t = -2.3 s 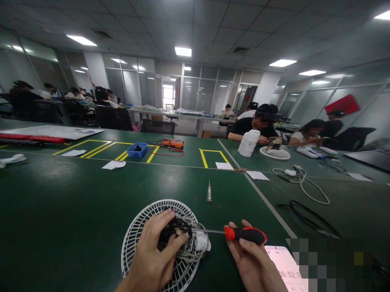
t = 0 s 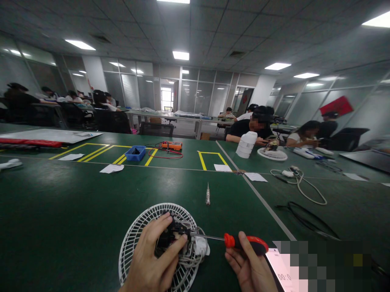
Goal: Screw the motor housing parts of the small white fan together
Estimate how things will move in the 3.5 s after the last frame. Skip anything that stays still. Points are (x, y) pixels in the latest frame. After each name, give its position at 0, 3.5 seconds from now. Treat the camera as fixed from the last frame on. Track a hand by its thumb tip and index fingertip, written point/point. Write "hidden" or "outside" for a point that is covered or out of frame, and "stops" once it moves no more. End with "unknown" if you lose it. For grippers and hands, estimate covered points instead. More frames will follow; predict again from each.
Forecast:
small white fan grille with motor: (161, 251) (49, 240)
red and black screwdriver: (234, 242) (245, 254)
left hand: (169, 245)/(185, 237) (159, 239)/(166, 241)
right hand: (236, 231)/(241, 240) (215, 269)/(200, 263)

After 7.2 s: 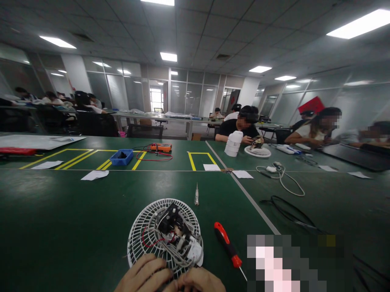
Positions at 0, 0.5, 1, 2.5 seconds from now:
red and black screwdriver: (230, 249) (230, 249) (230, 249) (213, 247)

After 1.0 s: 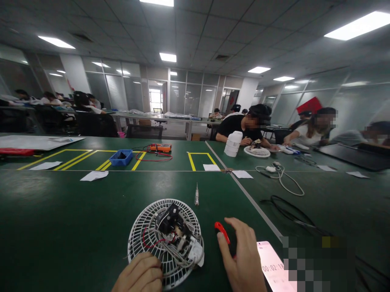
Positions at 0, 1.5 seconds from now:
red and black screwdriver: (227, 241) (215, 247)
right hand: (222, 234)/(223, 222) (224, 228)/(226, 232)

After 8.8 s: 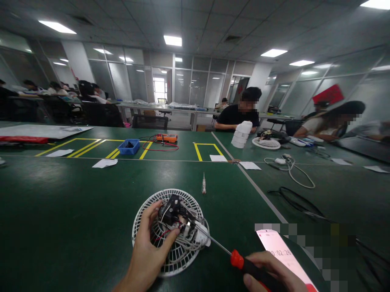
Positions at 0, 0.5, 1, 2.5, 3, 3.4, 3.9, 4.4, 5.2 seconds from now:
small white fan grille with motor: (169, 231) (170, 232) (168, 233) (159, 238) (159, 242) (158, 241) stops
red and black screwdriver: hidden hidden (236, 248) (228, 217) (226, 219) (226, 220) (227, 218) (226, 218) (227, 222)
left hand: (175, 226)/(159, 202) (175, 226)/(158, 201) (176, 227)/(156, 200) (177, 219)/(165, 202) (177, 218)/(164, 200) (175, 220)/(164, 199) stops

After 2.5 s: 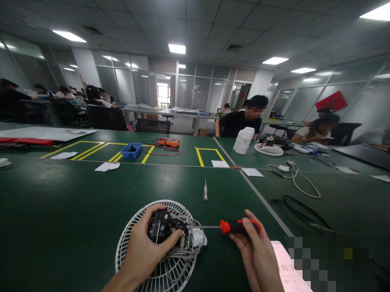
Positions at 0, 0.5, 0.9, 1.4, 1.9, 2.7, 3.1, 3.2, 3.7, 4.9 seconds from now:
red and black screwdriver: (229, 227) (228, 229) (227, 230) (228, 228) (227, 227) (228, 232) (230, 232) (230, 233) (228, 230) (230, 239)
right hand: (243, 216)/(246, 211) (243, 219)/(244, 213) (240, 223)/(244, 214) (242, 222)/(243, 213) (241, 220)/(244, 213) (246, 225)/(244, 217) (250, 226)/(245, 216) (246, 224)/(244, 216) (239, 223)/(242, 217) (235, 225)/(246, 240)

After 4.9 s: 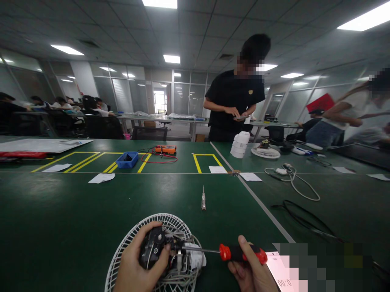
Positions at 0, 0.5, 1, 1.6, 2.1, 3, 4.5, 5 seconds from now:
red and black screwdriver: (230, 253) (230, 251) (230, 248) (228, 247) (229, 249) (228, 248) (229, 246) (229, 243)
left hand: (168, 241)/(161, 225) (167, 242)/(160, 224) (169, 249)/(161, 226) (169, 251)/(161, 226) (172, 250)/(160, 226) (167, 248)/(155, 223) (163, 252)/(169, 252) (166, 252)/(170, 248)
right hand: (234, 238)/(246, 254) (246, 241)/(240, 234) (247, 236)/(237, 231) (235, 236)/(243, 252) (235, 240)/(243, 250) (233, 239)/(230, 236) (234, 238)/(234, 227) (234, 240)/(236, 229)

